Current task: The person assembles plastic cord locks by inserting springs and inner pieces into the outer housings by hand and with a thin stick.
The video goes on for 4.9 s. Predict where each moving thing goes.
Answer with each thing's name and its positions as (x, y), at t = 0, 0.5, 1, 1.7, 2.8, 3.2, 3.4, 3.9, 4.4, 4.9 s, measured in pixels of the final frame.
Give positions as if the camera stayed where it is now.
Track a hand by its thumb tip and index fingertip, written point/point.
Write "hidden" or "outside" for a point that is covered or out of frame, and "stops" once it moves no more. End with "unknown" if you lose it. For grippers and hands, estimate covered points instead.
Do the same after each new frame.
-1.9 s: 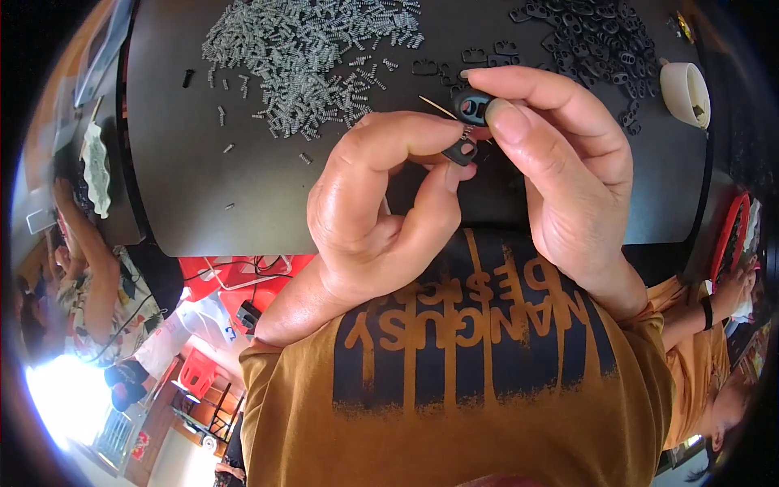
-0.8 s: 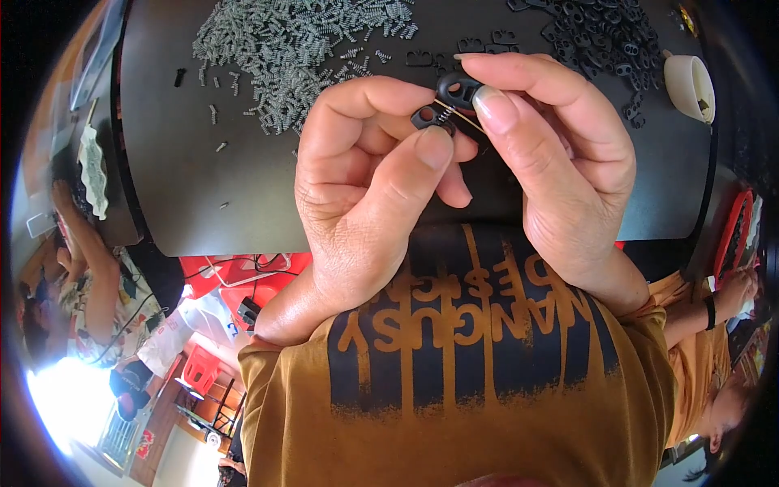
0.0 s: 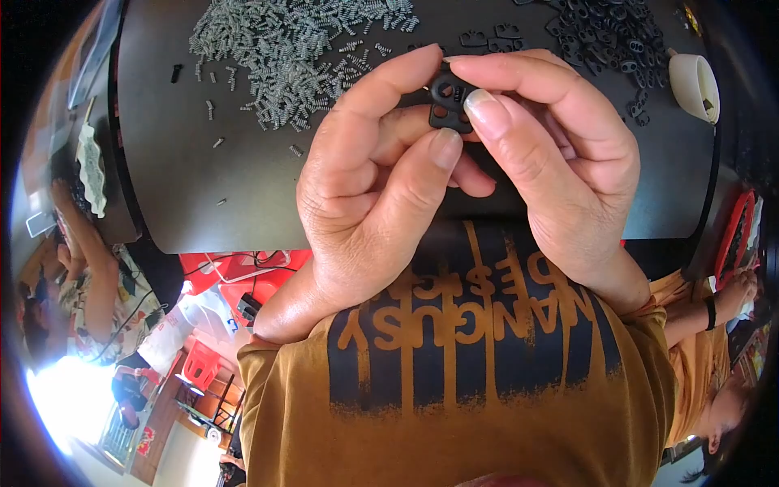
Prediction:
black oval cord lock housing: (452, 91) (447, 100) (448, 116) (455, 129) hidden hidden hidden hidden hidden hidden
black two-hole inner piece: (448, 118) (442, 127) (447, 137) (453, 148) hidden hidden hidden hidden hidden hidden
left hand: (452, 146)/(420, 53) (438, 160)/(415, 61) (440, 176)/(421, 86) (430, 191)/(431, 104) outside (277, 165)/(270, 154) (290, 171)/(280, 161) (290, 167)/(281, 152) (300, 168)/(293, 158) (400, 182)/(414, 170)
right hand: (493, 118)/(466, 72) (472, 154)/(448, 72) (480, 154)/(443, 92) (481, 164)/(461, 87) (430, 255)/(437, 234) (431, 246)/(432, 230) (429, 231)/(430, 216) (426, 234)/(425, 219) (431, 213)/(418, 197) (449, 183)/(422, 177)

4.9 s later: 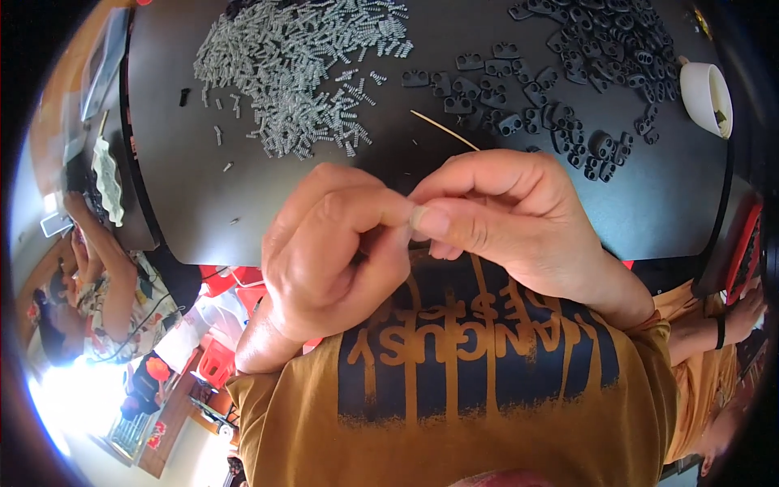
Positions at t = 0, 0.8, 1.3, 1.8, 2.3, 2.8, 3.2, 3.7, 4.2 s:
small metal spring: hidden hidden (477, 133) (467, 140) (474, 143) (475, 137) (476, 132) (430, 131) (395, 132)
black two-hole inner piece: (415, 79) (425, 98) (432, 112) (452, 141) (452, 141) (466, 154) (435, 128) (420, 164) (355, 131)
left hand: (391, 213)/(401, 205) (394, 91)/(414, 61) (404, 117)/(414, 71) (441, 152)/(441, 108) (443, 151)/(446, 111) (456, 170)/(461, 131) (422, 149)/(423, 114) (413, 182)/(412, 150) (351, 148)/(344, 121)
right hand: (436, 218)/(411, 211) (462, 208)/(440, 193) (517, 151)/(479, 136) (509, 169)/(478, 142) (505, 166)/(478, 142) (497, 170)/(484, 147) (477, 156)/(459, 127) (444, 177)/(442, 167) outside

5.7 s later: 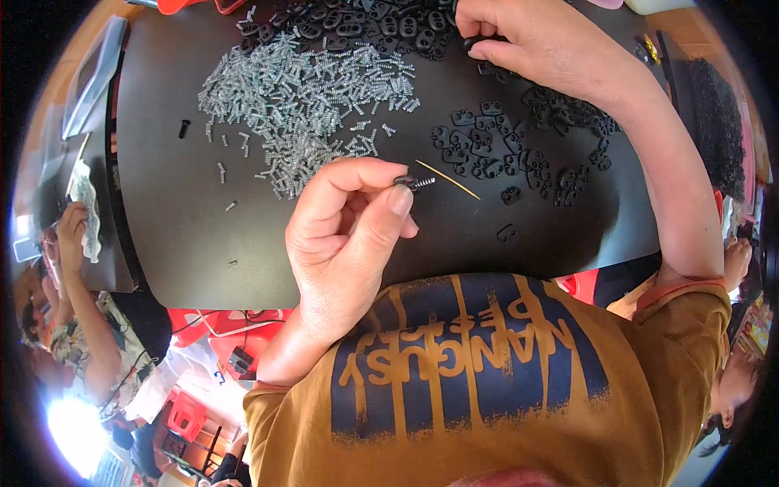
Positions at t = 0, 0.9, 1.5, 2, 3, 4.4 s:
small metal spring: (424, 183) (495, 205) (497, 205) (493, 196) (502, 191) (494, 201)
black two-hole inner piece: (405, 184) (474, 205) (478, 205) (476, 198) (485, 192) (486, 202)
black oval cord lock housing: (475, 43) (526, 185) (538, 191) (531, 194) (527, 185) (510, 197)
left hand: (403, 198)/(396, 172) (458, 204)/(455, 185) (461, 204)/(458, 187) (460, 197)/(462, 166) (481, 199)/(471, 171) (465, 217)/(500, 214)
right hand: (483, 48)/(482, 34) (561, 180)/(515, 145) (548, 203)/(541, 179) (551, 204)/(535, 176) (541, 201)/(534, 167) (531, 196)/(506, 169)

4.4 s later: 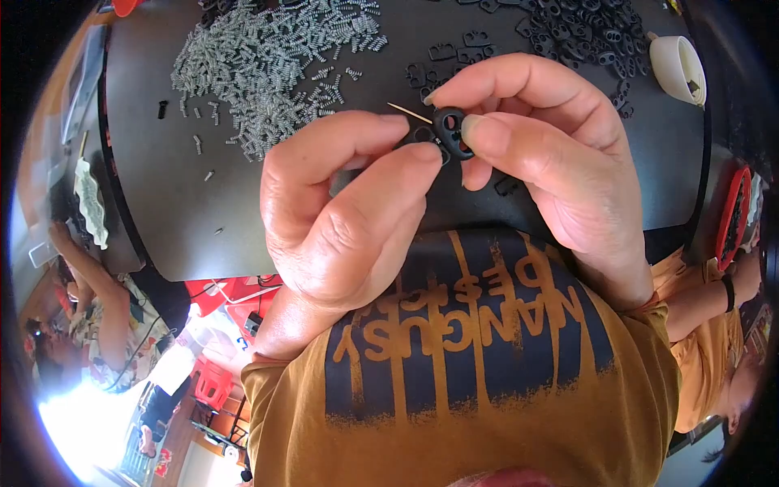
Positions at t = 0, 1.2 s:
left hand: (411, 163)/(430, 152) (417, 163)/(404, 119)

